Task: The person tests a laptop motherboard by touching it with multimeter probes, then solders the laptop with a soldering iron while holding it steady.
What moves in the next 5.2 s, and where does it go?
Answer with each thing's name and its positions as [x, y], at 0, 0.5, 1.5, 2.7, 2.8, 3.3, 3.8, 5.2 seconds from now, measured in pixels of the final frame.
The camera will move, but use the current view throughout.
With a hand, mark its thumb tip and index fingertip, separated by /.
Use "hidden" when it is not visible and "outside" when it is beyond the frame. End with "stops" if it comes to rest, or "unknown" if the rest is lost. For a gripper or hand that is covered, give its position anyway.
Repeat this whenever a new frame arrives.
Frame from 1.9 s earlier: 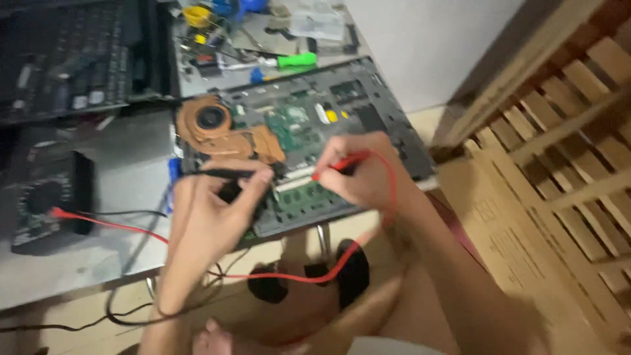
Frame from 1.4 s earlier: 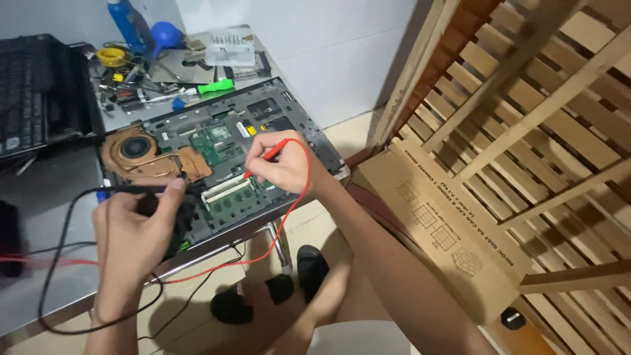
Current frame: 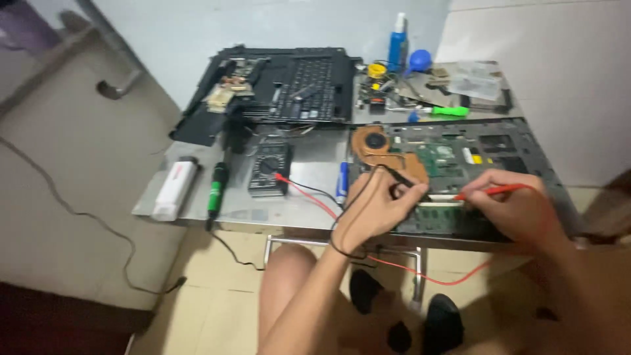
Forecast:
red multimeter probe: [485, 192] [483, 184] [471, 195] [488, 191] [487, 190] [487, 191] [475, 192] [478, 193]
right hand: [474, 198]/[469, 198] [469, 189]/[465, 192] [459, 204]/[456, 198] [473, 196]/[470, 192] [472, 196]/[468, 193] [471, 197]/[468, 192] [459, 202]/[456, 197] [460, 201]/[453, 197]

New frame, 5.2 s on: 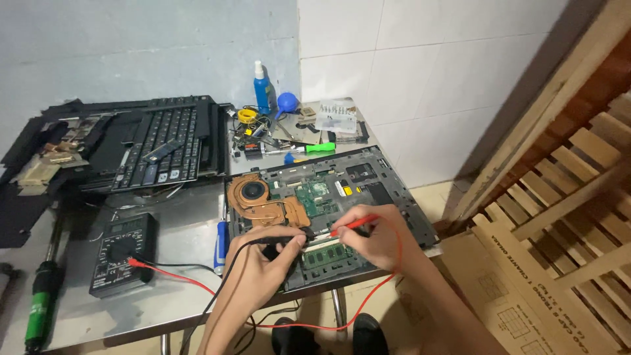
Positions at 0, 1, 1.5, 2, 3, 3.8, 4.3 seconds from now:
red multimeter probe: [354, 225] [367, 219] [341, 184] [301, 187] [293, 188] [278, 178] [287, 175]
black multimeter probe: [282, 240] [221, 207] [229, 207] [230, 210] [236, 208] [241, 207] [242, 207]
left hand: [298, 243]/[298, 238] [223, 201]/[229, 225] [239, 204]/[245, 207] [242, 208]/[246, 208] [247, 208]/[250, 206] [254, 206]/[258, 205] [254, 205]/[256, 205]
right hand: [342, 236]/[335, 233] [351, 223]/[344, 209] [325, 188]/[319, 193] [292, 190]/[291, 195] [281, 195]/[285, 198] [273, 189]/[275, 190] [277, 188]/[282, 189]

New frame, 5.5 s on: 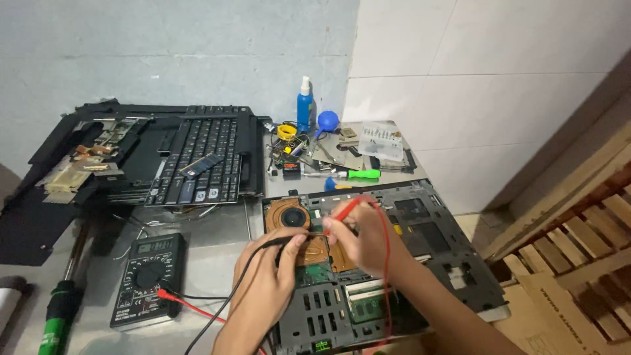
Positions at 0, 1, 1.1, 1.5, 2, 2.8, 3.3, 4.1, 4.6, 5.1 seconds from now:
red multimeter probe: [341, 216] [319, 252] [322, 258] [285, 280] [241, 317] [246, 326] [251, 331] [277, 289] [425, 237] [400, 210]
black multimeter probe: [289, 239] [272, 238] [270, 244] [247, 276] [195, 299] [203, 310] [215, 307] [205, 265] [242, 265] [342, 203]
left hand: [298, 241]/[302, 241] [284, 241]/[285, 236] [283, 244]/[288, 236] [241, 298]/[267, 241] [215, 300]/[222, 271] [223, 317]/[229, 291] [236, 311]/[242, 293] [229, 264]/[233, 236] [246, 271]/[253, 252] [355, 210]/[354, 207]
right hand: [326, 224]/[330, 234] [306, 244]/[312, 244] [315, 255]/[305, 233] [296, 287]/[274, 248] [249, 331]/[231, 299] [248, 345]/[234, 309] [252, 349]/[241, 318] [263, 287]/[257, 285] [414, 237]/[405, 230] [392, 212]/[385, 209]

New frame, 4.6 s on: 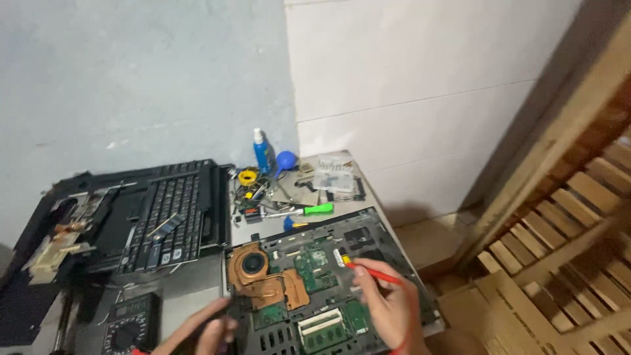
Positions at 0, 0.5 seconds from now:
red multimeter probe: [373, 273] [349, 249]
black multimeter probe: [212, 318] [293, 251]
left hand: [215, 324]/[223, 303] [305, 256]/[305, 253]
right hand: [362, 275]/[356, 267] [342, 252]/[336, 249]

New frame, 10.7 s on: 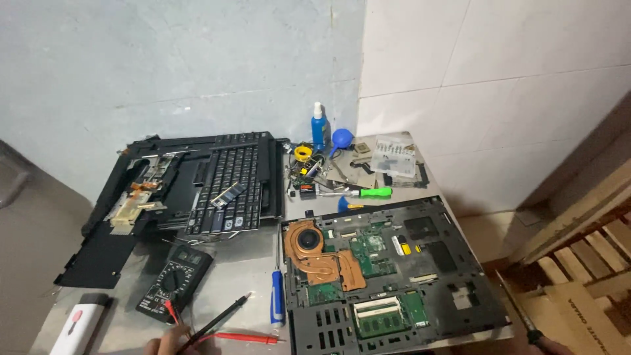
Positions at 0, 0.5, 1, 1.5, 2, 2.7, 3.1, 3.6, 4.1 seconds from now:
red multimeter probe: [246, 338] [212, 309] [237, 257] [232, 253] [234, 252] [233, 264] stops
black multimeter probe: [223, 316] [238, 293] [255, 267] [255, 258] [257, 264] [255, 274] stops
green-handled soldering iron: hidden [533, 335] [567, 337] [498, 251] [468, 265] [481, 261] [454, 264] [375, 237] [416, 237]
left hand: [201, 338]/[185, 322] [161, 309]/[167, 309] [227, 292]/[232, 269] [235, 287]/[234, 268] [244, 290]/[235, 266] [268, 300]/[265, 276] [303, 290]/[297, 266] [308, 292]/[306, 262] [309, 293]/[306, 263]

